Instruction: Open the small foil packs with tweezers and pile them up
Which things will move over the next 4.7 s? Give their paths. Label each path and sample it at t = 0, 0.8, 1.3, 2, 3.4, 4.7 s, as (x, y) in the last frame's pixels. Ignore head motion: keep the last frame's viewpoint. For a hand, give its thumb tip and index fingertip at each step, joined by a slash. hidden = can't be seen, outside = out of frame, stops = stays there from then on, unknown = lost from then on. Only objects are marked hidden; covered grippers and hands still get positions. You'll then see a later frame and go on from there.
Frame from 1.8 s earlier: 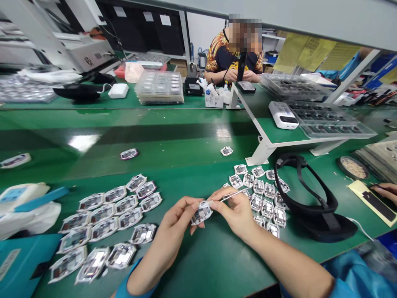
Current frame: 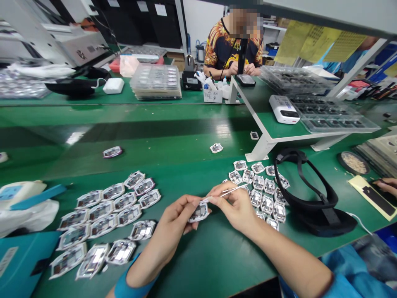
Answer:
small silver foil pack: (198, 212) (203, 208) (203, 207) (185, 152) (172, 144) (172, 144)
small silver foil pack: (216, 148) (216, 148) (216, 148) (216, 148) (206, 205) (201, 203)
metal tweezers: (227, 192) (229, 193) (223, 193) (207, 209) (229, 189) (230, 187)
left hand: (205, 199)/(204, 206) (203, 199)/(206, 201) (211, 210)/(208, 197) (192, 155)/(188, 152) (209, 203)/(206, 197) (204, 199)/(208, 193)
right hand: (209, 198)/(212, 199) (210, 198)/(210, 199) (211, 196)/(210, 197) (193, 214)/(198, 213) (212, 193)/(212, 194) (214, 190)/(215, 190)

